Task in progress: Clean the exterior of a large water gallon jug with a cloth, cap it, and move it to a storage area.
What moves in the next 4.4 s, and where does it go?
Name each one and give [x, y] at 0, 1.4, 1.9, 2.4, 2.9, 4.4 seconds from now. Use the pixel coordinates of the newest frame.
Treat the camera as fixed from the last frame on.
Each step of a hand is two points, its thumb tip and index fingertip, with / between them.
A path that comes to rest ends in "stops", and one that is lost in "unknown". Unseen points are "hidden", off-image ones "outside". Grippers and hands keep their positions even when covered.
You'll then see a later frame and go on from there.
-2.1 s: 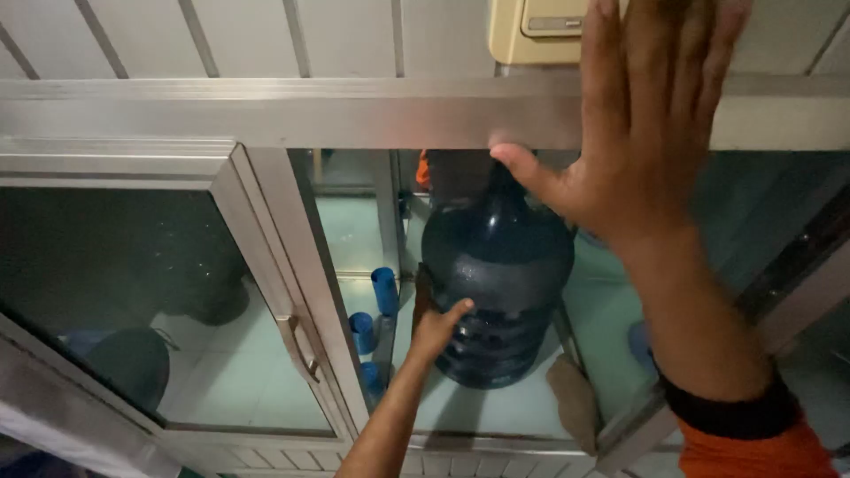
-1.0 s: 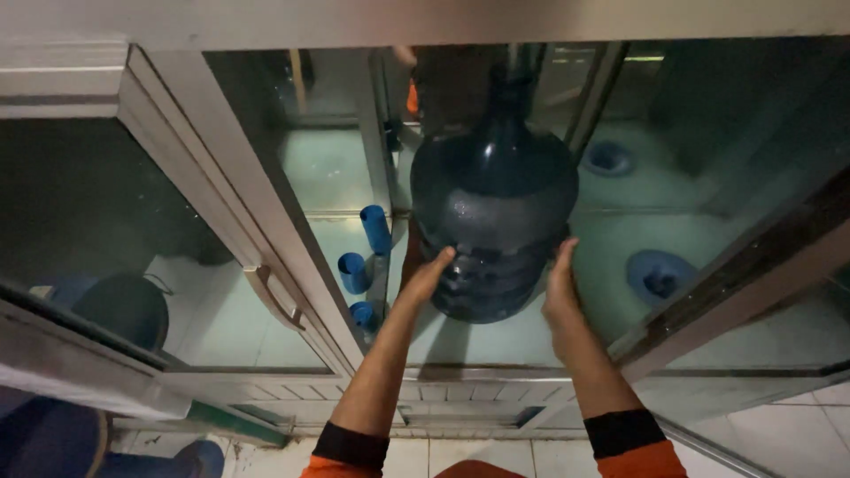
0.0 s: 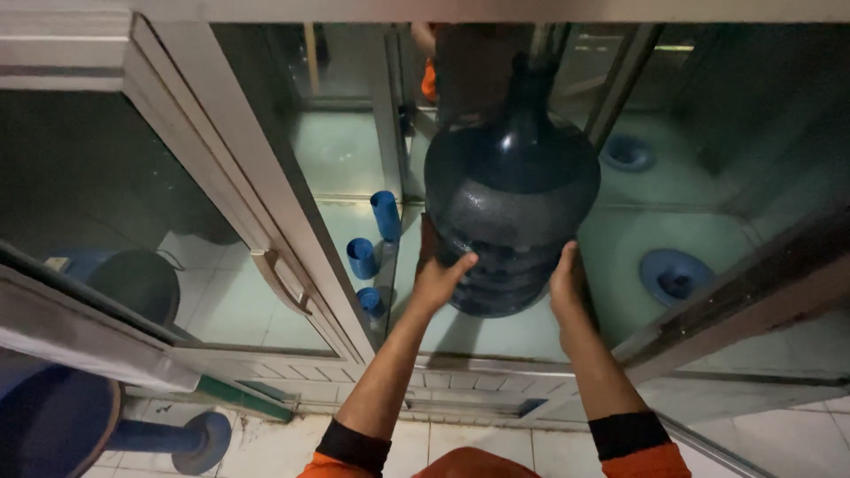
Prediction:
tan cloth: [575, 332] [575, 332] [575, 332] [575, 332] [575, 332] [509, 361]
left hand: [477, 256]/[424, 213] [437, 335]/[422, 313] [437, 337]/[423, 313] [438, 336]/[423, 313] [438, 334]/[423, 312] [433, 340]/[418, 326]
right hand: [574, 239]/[579, 243] [501, 336]/[535, 300] [501, 334]/[532, 298] [501, 335]/[533, 300] [501, 334]/[534, 297] [493, 365]/[485, 341]

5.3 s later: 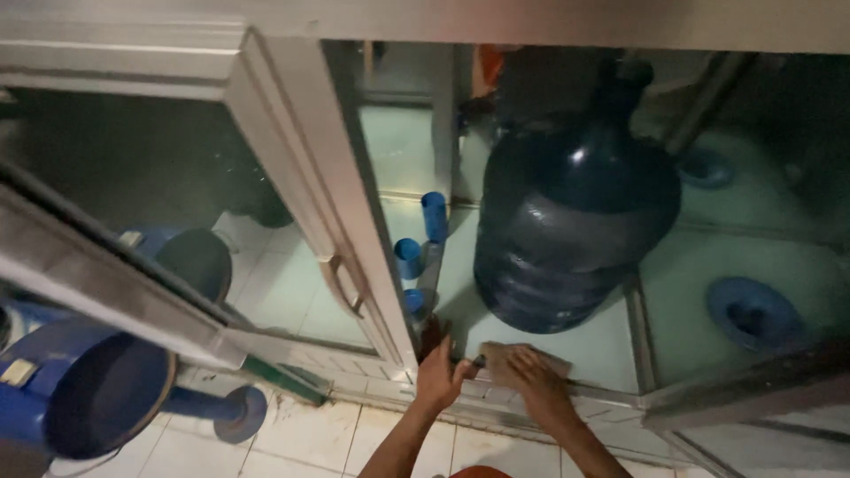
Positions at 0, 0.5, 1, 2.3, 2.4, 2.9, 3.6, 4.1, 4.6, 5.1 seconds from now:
tan cloth: [518, 362] [550, 372] [513, 365] [615, 368] [676, 351] [659, 106] [618, 164] [527, 136] [559, 166] [654, 175]
left hand: [467, 361]/[448, 334] [477, 358]/[456, 331] [505, 346]/[506, 337] [591, 277]/[565, 231] [586, 229]/[554, 181] [584, 164]/[531, 123] [519, 160]/[511, 130] [515, 160]/[496, 127] [519, 169]/[526, 141] [505, 160]/[510, 134]
right hand: [528, 383]/[509, 359] [532, 375]/[526, 356] [534, 346]/[519, 340] [679, 400]/[624, 357] [745, 400]/[693, 344] [662, 94]/[669, 100] [560, 224]/[573, 173] [483, 147]/[495, 146] [558, 226]/[549, 183] [655, 215]/[660, 195]

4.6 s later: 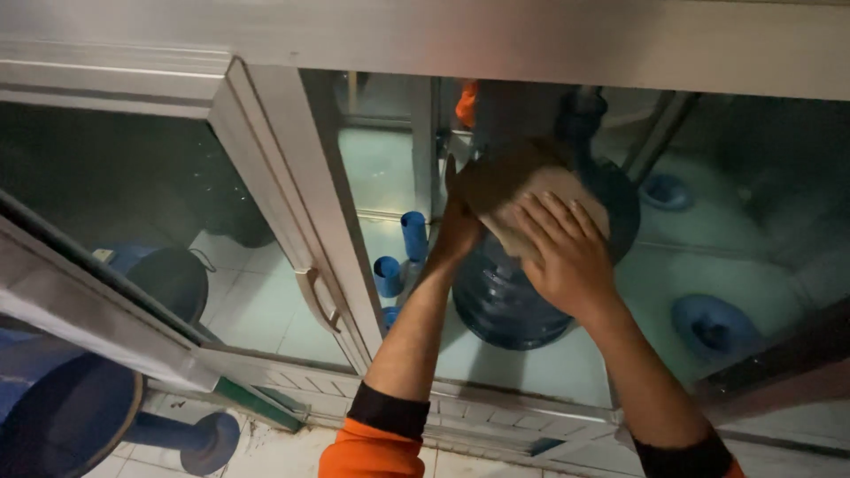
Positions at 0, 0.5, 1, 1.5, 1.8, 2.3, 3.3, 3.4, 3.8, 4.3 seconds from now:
tan cloth: [527, 193] [615, 202] [606, 144] [651, 188] [593, 292] [499, 289] [584, 305] [619, 294] [629, 247] [592, 304]
left hand: [492, 193]/[499, 167] [479, 185]/[484, 160] [485, 190]/[487, 165] [481, 186]/[481, 161] [487, 184]/[490, 159] [519, 186]/[497, 159] [516, 189]/[493, 157] [514, 187]/[495, 156] [511, 188]/[493, 158] [514, 181]/[495, 152]
right hand: [528, 249]/[518, 209] [617, 239]/[622, 221] [601, 140]/[604, 139] [644, 223]/[637, 207] [563, 298]/[557, 300] [478, 310]/[483, 303] [540, 319]/[562, 307] [590, 313]/[583, 295] [647, 225]/[611, 211] [544, 324]/[540, 324]

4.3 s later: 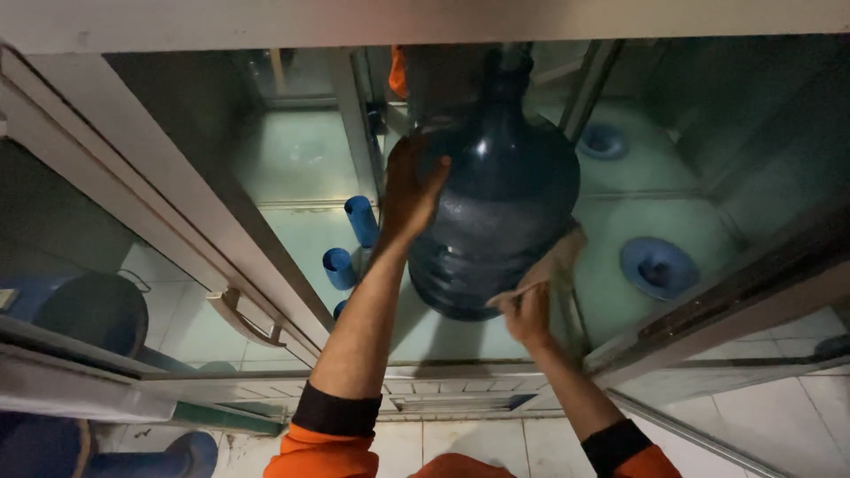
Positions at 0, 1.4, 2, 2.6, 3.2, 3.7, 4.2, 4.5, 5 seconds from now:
large blue water gallon jug: [490, 212] [500, 220] [493, 209] [498, 210] [501, 214] [503, 227] [499, 219] stops
tan cloth: [547, 270] [431, 273] [535, 283] [544, 283] [472, 337] [454, 332] [437, 326] [499, 316] [618, 316]
left hand: [445, 162]/[421, 133] [450, 168]/[442, 159] [445, 162]/[421, 136] [449, 169]/[436, 140] [451, 168]/[423, 138] [458, 180]/[435, 154] [450, 174]/[427, 145] stops
right hand: [504, 297]/[501, 298] [422, 293]/[416, 272] [519, 289]/[528, 268] [549, 275]/[523, 288] [444, 359]/[448, 338] [416, 342]/[417, 327] [456, 341]/[457, 334] [504, 327]/[505, 315] [662, 312]/[647, 288]

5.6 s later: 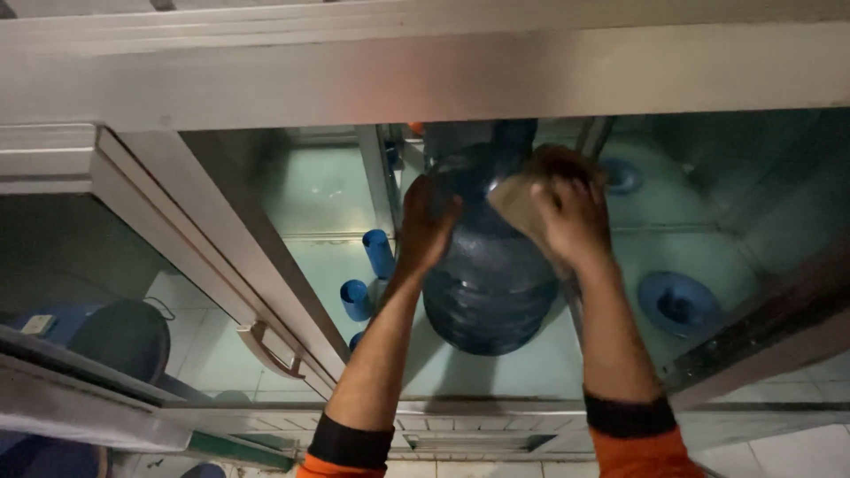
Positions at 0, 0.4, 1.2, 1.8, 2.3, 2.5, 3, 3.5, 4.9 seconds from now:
tan cloth: [538, 195] [553, 157] [467, 194] [455, 197] [437, 197] [431, 197] [416, 196] [497, 299] [550, 351]
left hand: [457, 202]/[430, 178] [458, 202]/[435, 177] [408, 207]/[407, 188] [483, 190]/[477, 179] [486, 113]/[472, 92] [488, 107]/[476, 89] [427, 182]/[435, 165] [548, 312]/[492, 291] [450, 382]/[440, 350]
right hand: [536, 188]/[558, 171] [538, 142]/[538, 153] [430, 259]/[451, 233] [550, 180]/[548, 178] [549, 185]/[549, 168] [551, 185]/[550, 166] [549, 191]/[548, 174] [585, 210]/[584, 186] [529, 359]/[552, 331]

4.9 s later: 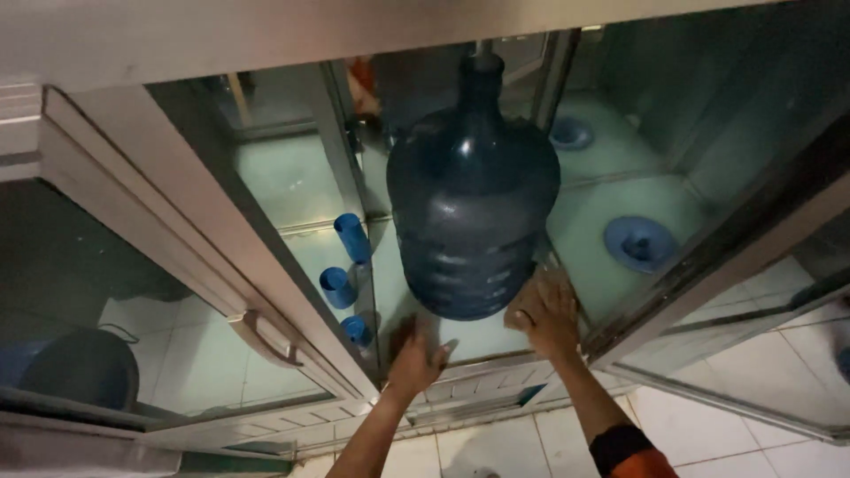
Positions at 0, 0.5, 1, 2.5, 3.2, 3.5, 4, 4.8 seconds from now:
left hand: [445, 346]/[430, 319] [452, 343]/[423, 310] [447, 341]/[419, 313] stops

